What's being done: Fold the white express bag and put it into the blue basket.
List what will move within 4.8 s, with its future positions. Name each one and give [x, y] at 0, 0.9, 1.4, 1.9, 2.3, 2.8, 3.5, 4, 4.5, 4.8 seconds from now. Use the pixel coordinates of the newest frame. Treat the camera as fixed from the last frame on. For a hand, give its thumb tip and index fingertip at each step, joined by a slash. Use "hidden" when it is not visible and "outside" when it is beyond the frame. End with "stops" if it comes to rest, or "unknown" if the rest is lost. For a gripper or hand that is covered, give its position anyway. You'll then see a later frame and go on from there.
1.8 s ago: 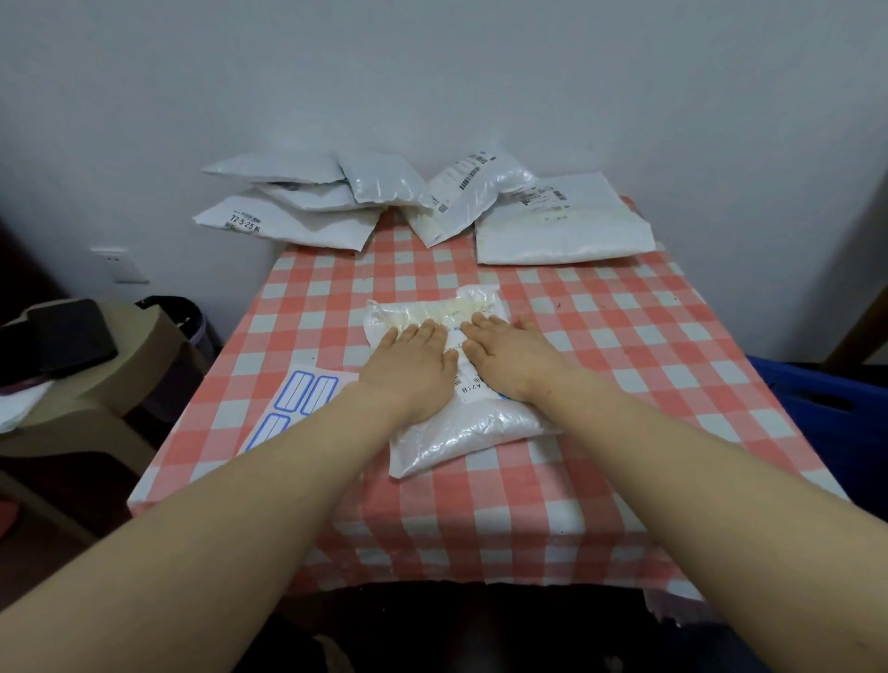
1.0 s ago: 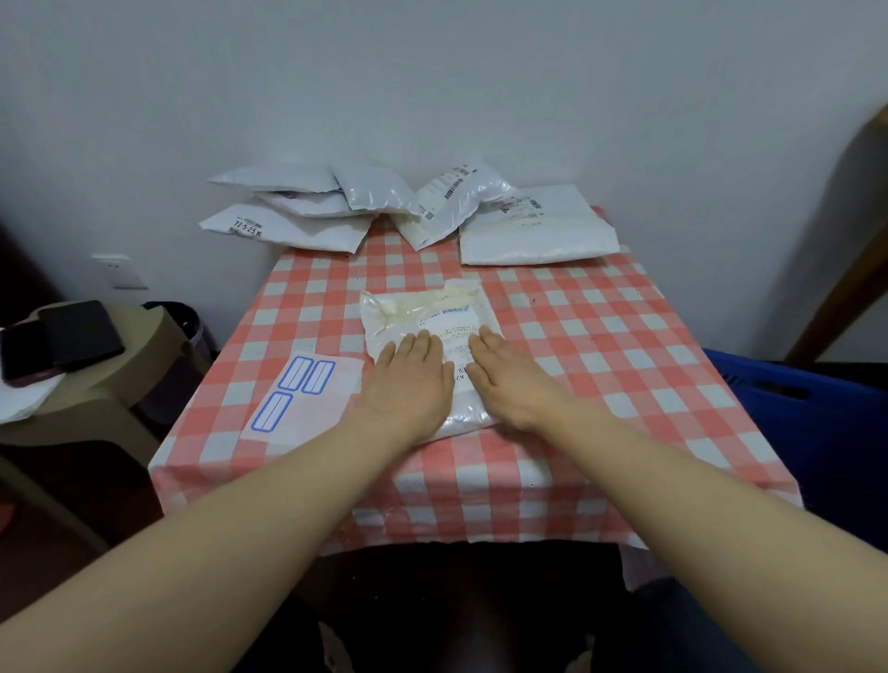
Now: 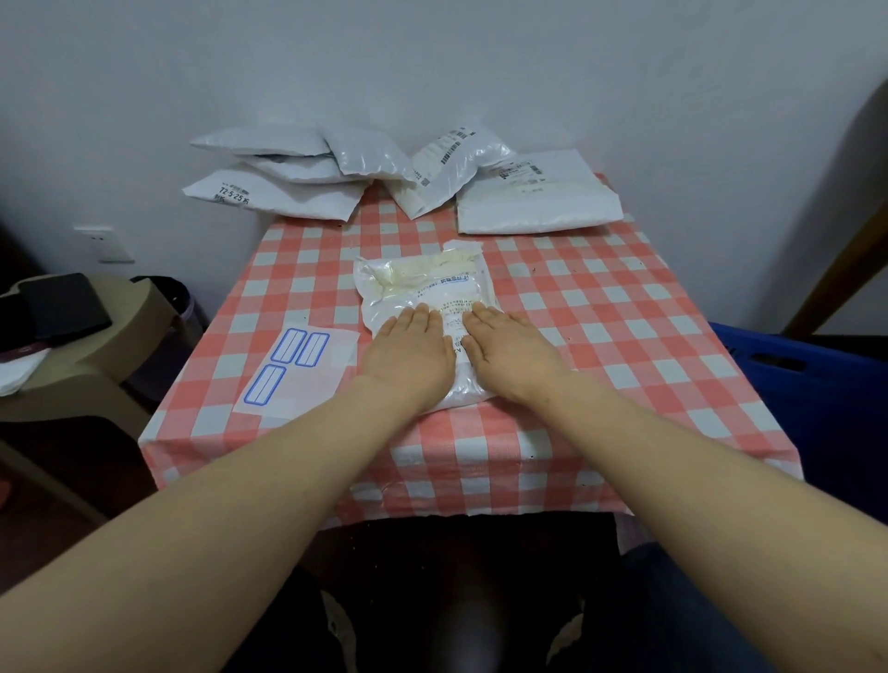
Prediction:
left hand: [445, 335]/[431, 302] [461, 311]/[464, 291] unknown
right hand: [466, 335]/[465, 307] [467, 344]/[475, 351] [467, 334]/[477, 346] [485, 326]/[478, 334] [467, 351]/[466, 315] [466, 349]/[461, 316] [447, 307]/[448, 283] [447, 304]/[444, 287] [449, 297]/[451, 280] [446, 334]/[450, 301]

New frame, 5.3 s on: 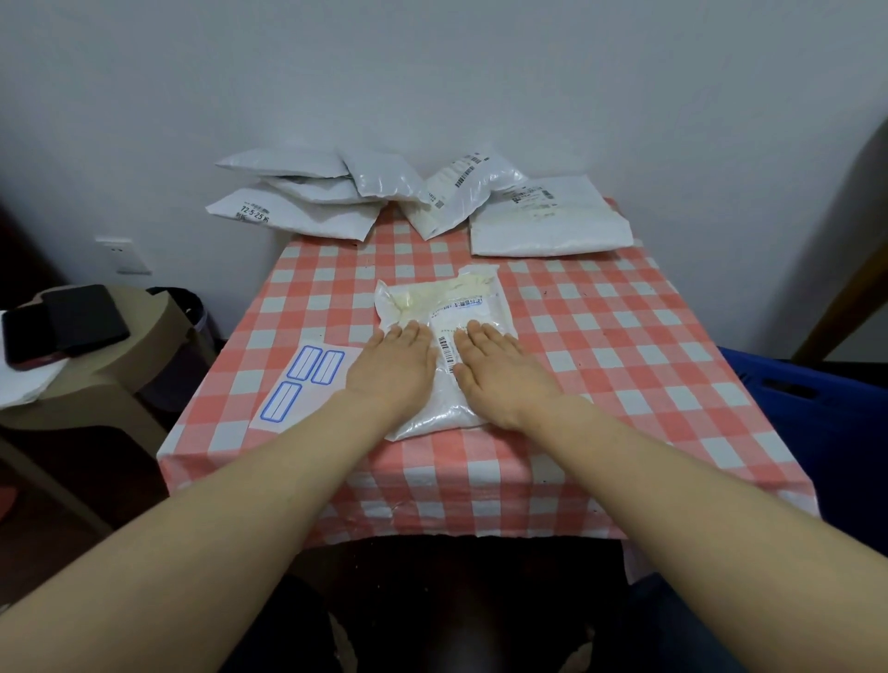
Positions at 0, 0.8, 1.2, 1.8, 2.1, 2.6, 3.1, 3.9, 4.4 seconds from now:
white express bag with blue sticker: [445, 354] [458, 364] [460, 363] [460, 364] [475, 348] [476, 356] [483, 363] [486, 371] [487, 372]
left hand: [429, 345]/[423, 319] [461, 361]/[447, 322] [461, 360]/[448, 326] [478, 408]/[455, 367] [472, 375]/[443, 377] [469, 381]/[457, 341] [469, 328]/[470, 314] [482, 352]/[470, 317] [483, 353]/[476, 323]
right hand: [459, 360]/[460, 326] [476, 350]/[469, 321] [476, 348]/[471, 323] [479, 424]/[487, 365] [473, 389]/[500, 392] [481, 387]/[486, 345] [503, 315]/[493, 296] [505, 345]/[518, 316] [501, 348]/[513, 317]

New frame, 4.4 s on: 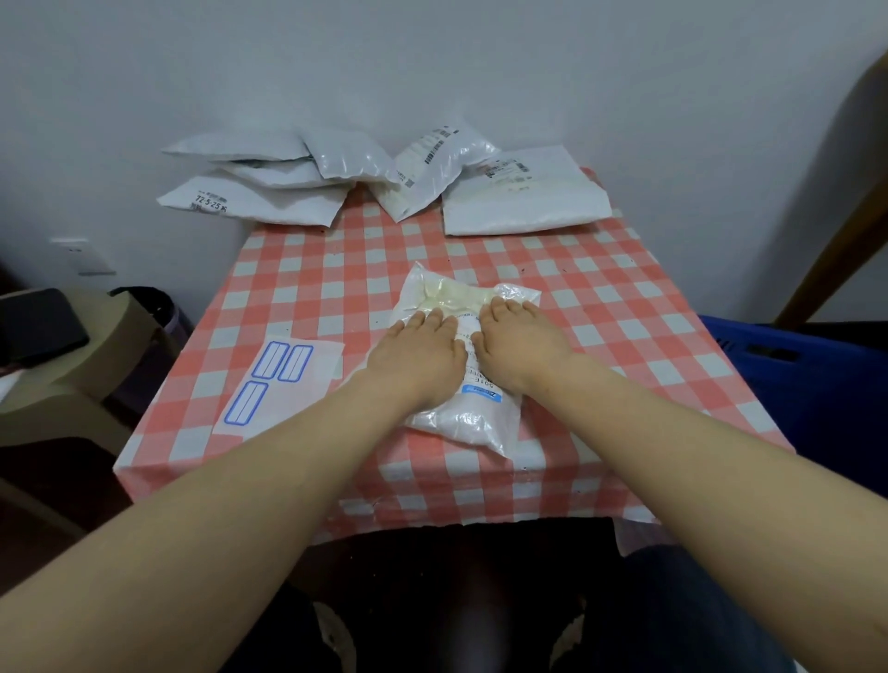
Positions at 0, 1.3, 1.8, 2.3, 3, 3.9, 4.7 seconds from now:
white express bag with blue sticker: [463, 357] [453, 352] [453, 350] [451, 346] [456, 337] [450, 346] [449, 347]
left hand: [457, 338]/[450, 307] [443, 359]/[433, 321] [444, 360]/[438, 322] [446, 357]/[440, 326] [467, 333]/[458, 344] [436, 355]/[427, 317] [435, 356]/[428, 319]
right hand: [477, 331]/[488, 298] [475, 356]/[486, 316] [474, 354]/[482, 320] [474, 353]/[479, 324] [487, 336]/[486, 336] [469, 355]/[480, 317] [470, 358]/[478, 319]

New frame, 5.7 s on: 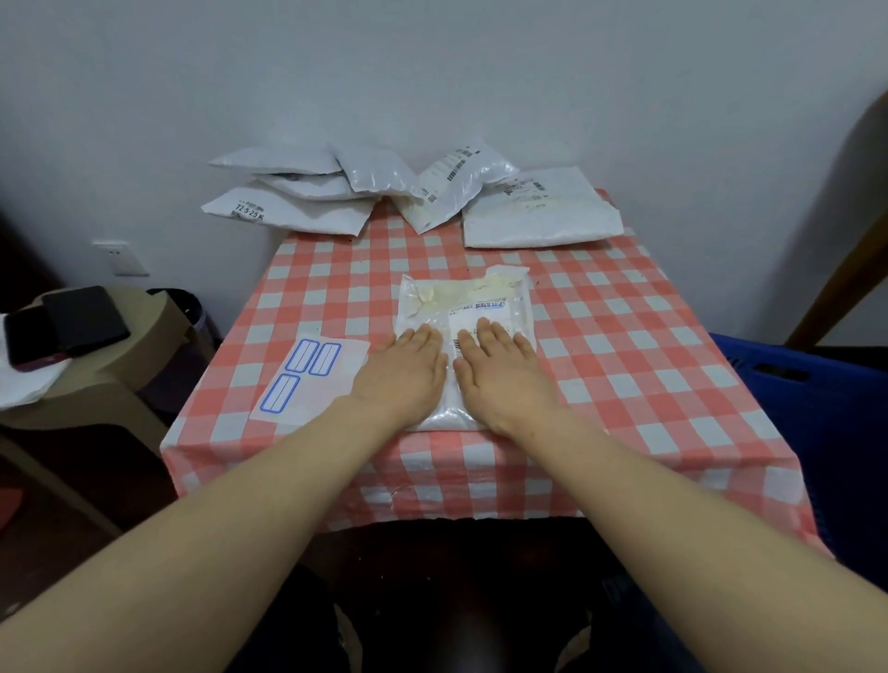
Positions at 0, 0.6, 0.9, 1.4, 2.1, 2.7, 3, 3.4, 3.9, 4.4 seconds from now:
white express bag with blue sticker: [462, 348] [462, 350] [463, 348] [476, 357] [468, 353] [468, 352] [468, 352] [466, 354] [470, 329] [616, 295]
left hand: [442, 352]/[435, 323] [442, 352]/[435, 322] [435, 341]/[431, 346] [470, 329]/[461, 302] [468, 354]/[457, 319] [468, 354]/[458, 320] [468, 355]/[456, 320] [468, 356]/[456, 321] [442, 324]/[446, 342] [587, 298]/[566, 295]
right hand: [460, 355]/[463, 324] [459, 356]/[463, 324] [465, 327]/[466, 337] [486, 316]/[489, 298] [494, 355]/[501, 324] [491, 356]/[498, 322] [491, 356]/[497, 324] [490, 351]/[493, 331] [492, 327]/[534, 284] [649, 315]/[656, 303]

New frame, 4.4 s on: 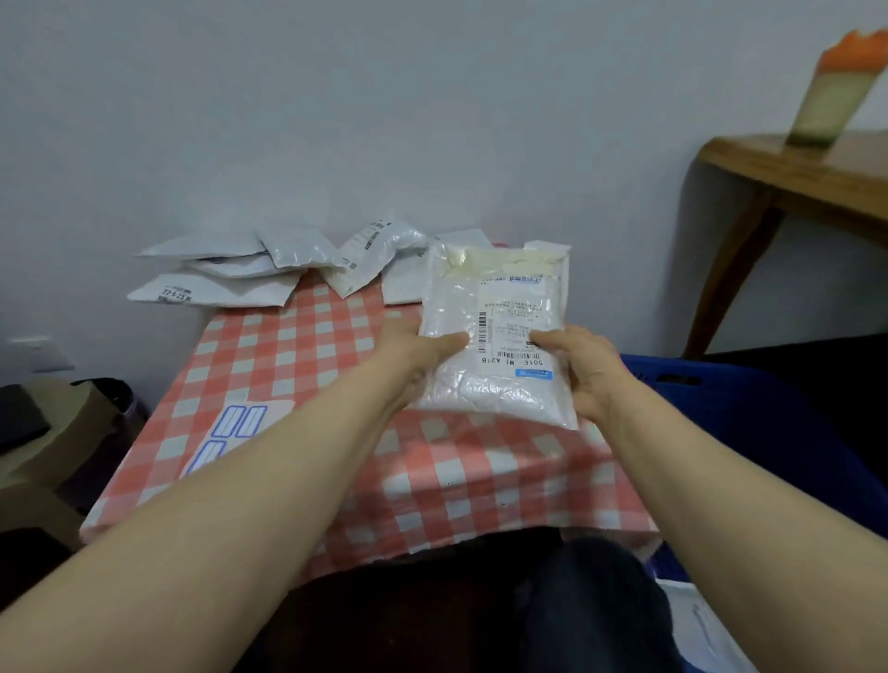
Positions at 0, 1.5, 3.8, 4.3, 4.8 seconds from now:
white express bag with blue sticker: [495, 333] [744, 584] hidden hidden [700, 614]
left hand: [471, 338]/[458, 338] [756, 486]/[758, 485] unknown
right hand: [524, 346]/[529, 336] [779, 589]/[779, 612] unknown

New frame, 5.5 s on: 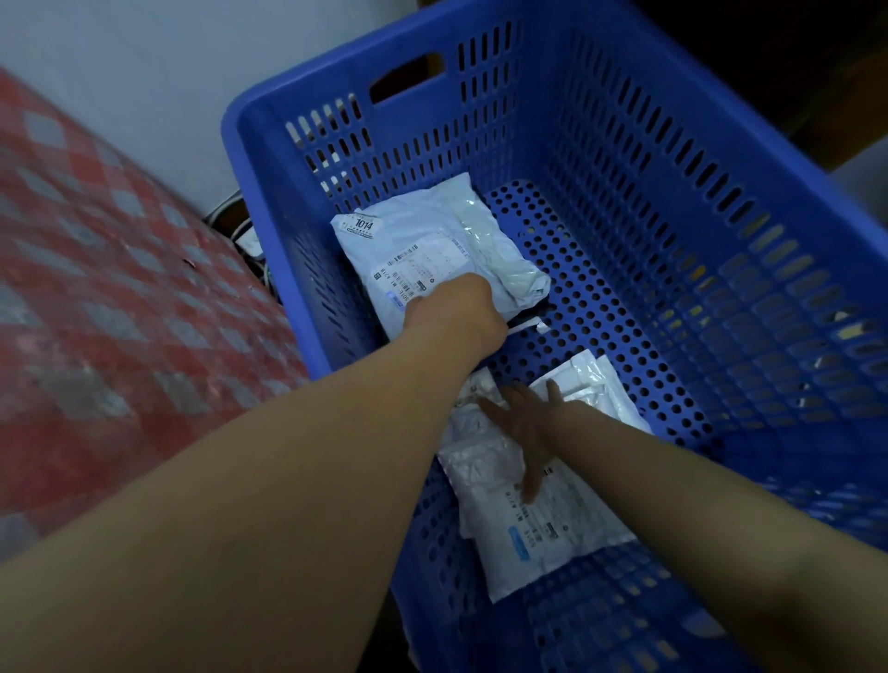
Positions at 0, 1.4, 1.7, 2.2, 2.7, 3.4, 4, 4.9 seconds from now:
white express bag with blue sticker: [544, 486] [566, 524] [566, 524] [566, 524] hidden hidden hidden hidden
left hand: [482, 314]/[476, 319] [503, 308]/[499, 327] [496, 232]/[468, 237] unknown
right hand: [525, 498]/[480, 389] [494, 479]/[498, 388] [498, 424]/[516, 316] unknown

